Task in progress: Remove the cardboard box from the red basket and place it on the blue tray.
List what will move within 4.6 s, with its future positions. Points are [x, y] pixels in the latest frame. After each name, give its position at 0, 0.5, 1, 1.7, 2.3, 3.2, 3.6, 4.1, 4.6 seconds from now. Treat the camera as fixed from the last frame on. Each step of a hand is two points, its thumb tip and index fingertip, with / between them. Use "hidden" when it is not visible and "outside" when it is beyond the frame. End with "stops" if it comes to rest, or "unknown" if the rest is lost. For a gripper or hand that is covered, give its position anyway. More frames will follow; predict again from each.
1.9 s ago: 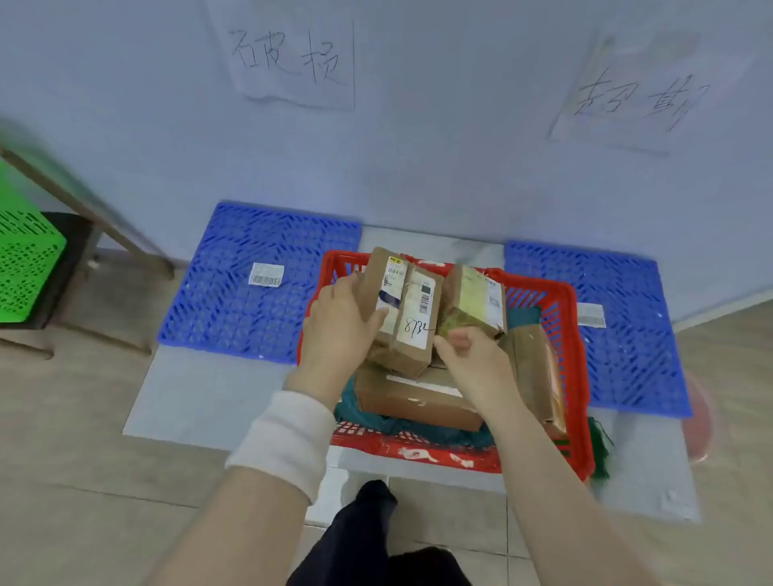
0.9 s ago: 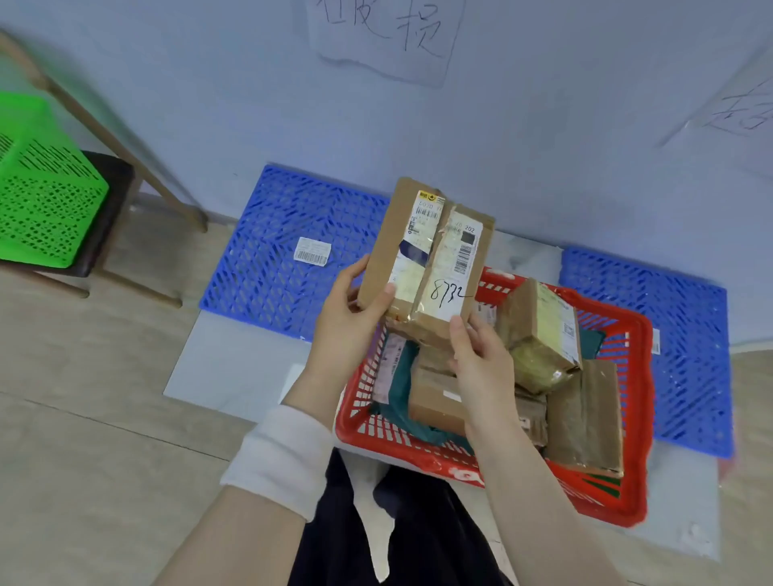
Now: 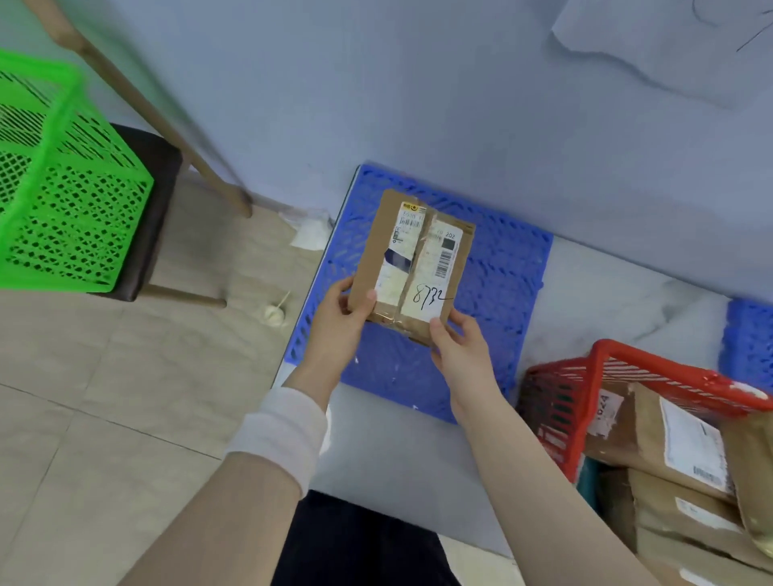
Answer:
cardboard box marked 8732: [413, 263] [385, 198] stops
small cardboard box with yellow tape and QR label: [751, 477] [751, 477] [751, 477] [751, 477] [751, 477] outside outside [577, 310] [452, 250]
left hand: [373, 288]/[362, 274] [354, 216]/[345, 208] [356, 205]/[333, 194] [538, 412]/[531, 364] outside outside outside [549, 339]/[545, 345] [429, 262]/[425, 263]
right hand: [431, 319]/[440, 307] [398, 235]/[403, 230] [400, 226]/[415, 223] [577, 470]/[599, 424] outside outside outside [612, 367]/[616, 343] [463, 276]/[471, 264]

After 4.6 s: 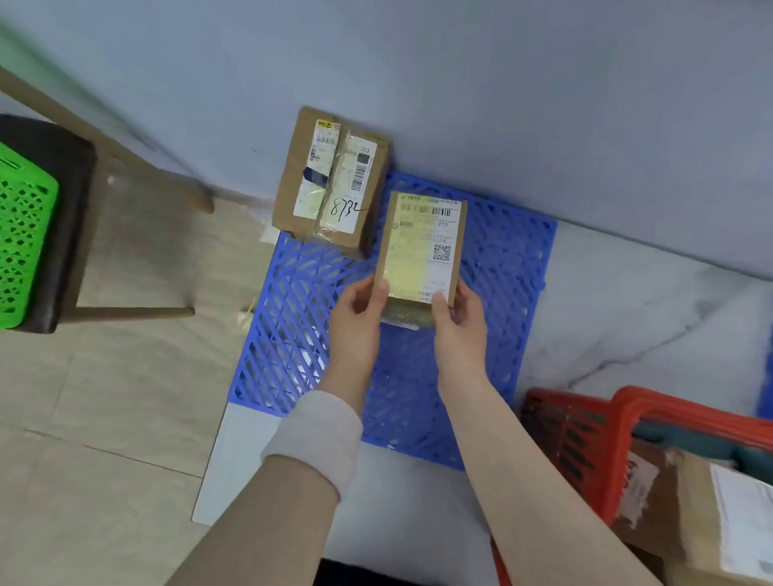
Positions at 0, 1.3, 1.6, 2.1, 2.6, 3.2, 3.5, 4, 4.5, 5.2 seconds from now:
small cardboard box with yellow tape and QR label: [422, 256] [406, 197] stops
cardboard box with yellow-white label: outside outside outside outside outside outside outside outside outside [612, 254]
left hand: [388, 279]/[385, 278] [528, 416]/[484, 361] outside/[729, 551] outside outside outside outside outside outside [565, 305]/[521, 265]
right hand: [435, 294]/[448, 275] [578, 472]/[619, 414] outside outside outside outside outside outside outside [650, 320]/[635, 310]

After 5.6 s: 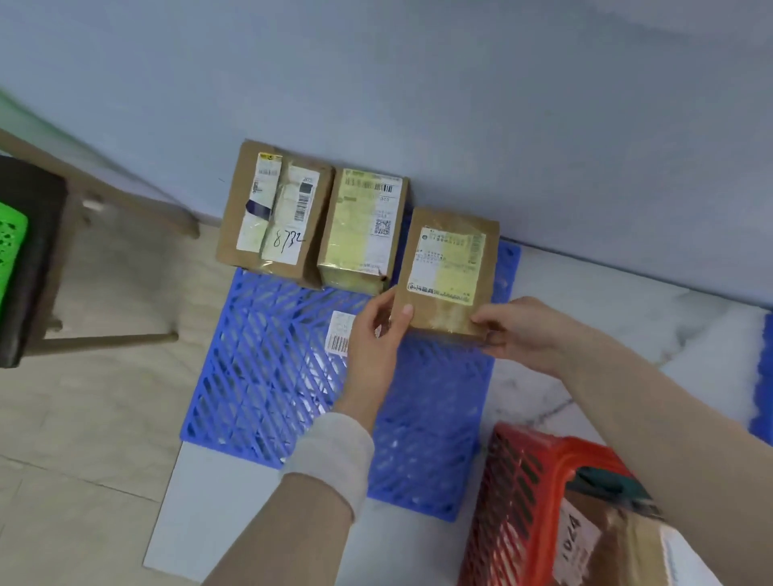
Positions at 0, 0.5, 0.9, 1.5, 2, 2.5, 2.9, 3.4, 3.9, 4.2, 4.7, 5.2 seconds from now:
cardboard box with yellow-white label: [448, 271] [438, 244] stops
wide cardboard box with torn taped seam: outside outside outside outside outside outside outside outside [241, 543] [240, 388] [249, 346] [238, 345]
left hand: [411, 305]/[405, 293] [400, 266]/[371, 283] [448, 339]/[408, 324] outside outside outside outside outside outside/[166, 524] [198, 429]/[198, 400] [208, 380]/[202, 348] [269, 463]/[269, 396]
right hand: [469, 324]/[462, 319] [453, 281]/[454, 276] [507, 356]/[535, 316] outside outside outside outside outside outside/[337, 485] [258, 422]/[271, 380] [248, 386]/[277, 347] [325, 511]/[378, 442]

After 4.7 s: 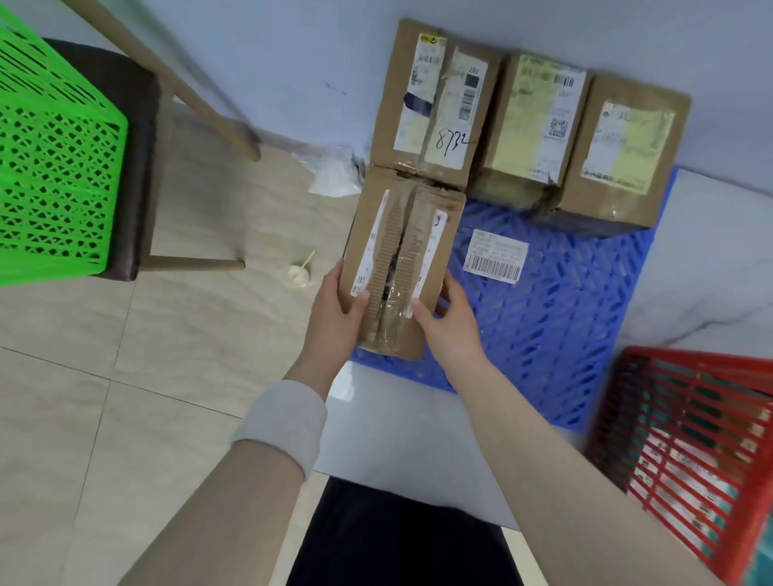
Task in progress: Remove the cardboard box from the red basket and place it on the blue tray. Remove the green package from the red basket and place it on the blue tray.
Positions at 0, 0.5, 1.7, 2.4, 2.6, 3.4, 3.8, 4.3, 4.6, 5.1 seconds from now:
long cardboard box with white label: outside outside outside outside outside [478, 299] [476, 293] [469, 296] stops
left hand: [364, 293]/[347, 263] [541, 358]/[532, 294] outside outside outside [447, 373]/[424, 361] [447, 362]/[419, 357] [689, 514]/[668, 467] outside outside
right hand: [411, 299]/[431, 262] [601, 403]/[637, 344] outside outside outside [468, 369]/[484, 337] [468, 357]/[487, 331] outside/[754, 529] outside outside

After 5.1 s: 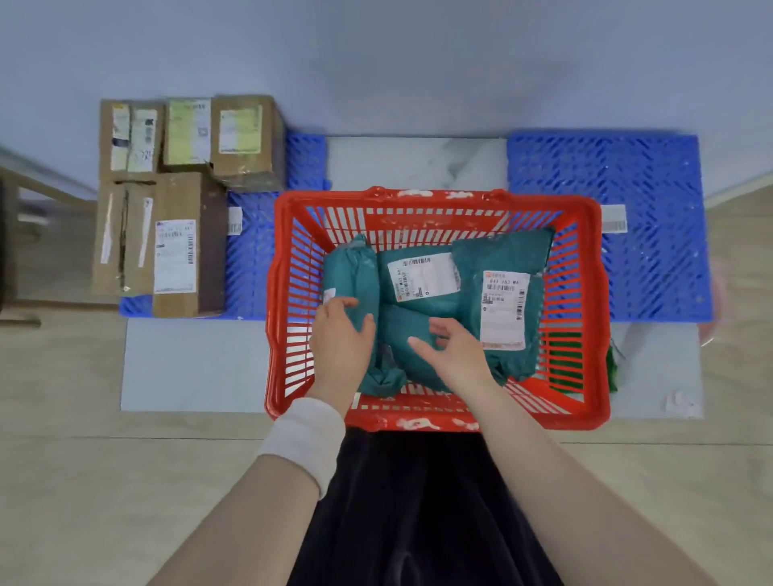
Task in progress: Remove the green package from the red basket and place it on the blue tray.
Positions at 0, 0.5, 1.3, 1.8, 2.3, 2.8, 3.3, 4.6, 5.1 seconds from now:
green package with neat rectangular shape: [354, 296] [351, 297] [348, 302] [372, 310] [670, 254] outside [692, 173] [677, 159] [677, 159]
left hand: [365, 312]/[351, 299] [332, 308]/[326, 305] [320, 314]/[317, 309] [340, 311]/[322, 306] [655, 299]/[620, 274] outside [679, 202]/[653, 204] [641, 276]/[635, 268] [396, 324]/[380, 317]
right hand: [408, 339]/[429, 319] [335, 327]/[363, 329] [337, 332]/[354, 336] [398, 310]/[404, 326] [738, 303]/[735, 276] outside [713, 205]/[702, 207] [688, 257]/[683, 248] [429, 352]/[446, 312]

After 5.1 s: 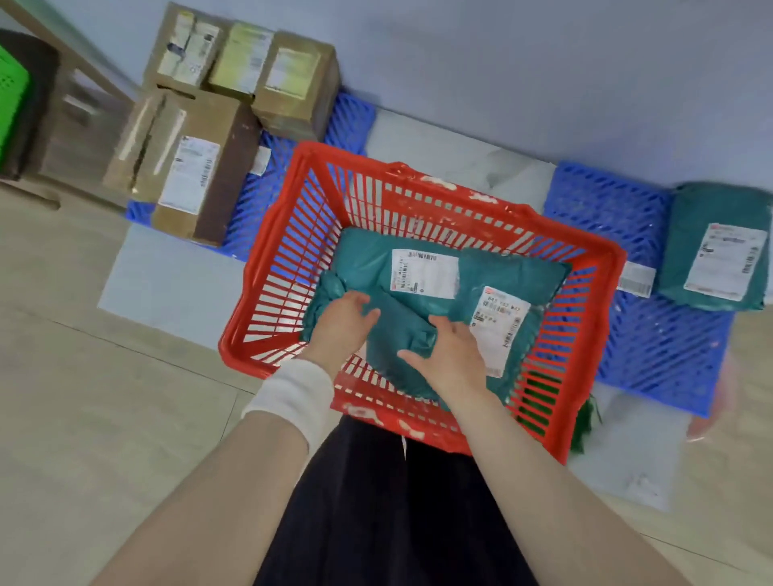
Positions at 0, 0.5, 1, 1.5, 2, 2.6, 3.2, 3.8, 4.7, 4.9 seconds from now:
green package with handwriting on label: [386, 335] [381, 331] [427, 264] outside outside [683, 242] [676, 237] stops
green package labelled 843 Y63 M47: [501, 326] [501, 326] [501, 326] [501, 326] [501, 326] [501, 326] [501, 326] [501, 326] [490, 321] [544, 316]
left hand: [376, 308]/[364, 297] [352, 302]/[342, 294] [447, 294]/[425, 294] [735, 353]/[724, 275] outside [663, 257]/[650, 243] [664, 259]/[651, 242] [501, 295]/[497, 275] [476, 327]/[468, 319] [526, 323]/[524, 310]
right hand: [399, 347]/[431, 314] [410, 332]/[412, 335] [520, 335]/[516, 337] outside outside [697, 239]/[693, 242] [721, 268]/[728, 259] [520, 347]/[546, 330] [501, 353]/[536, 342] [550, 352]/[578, 340]

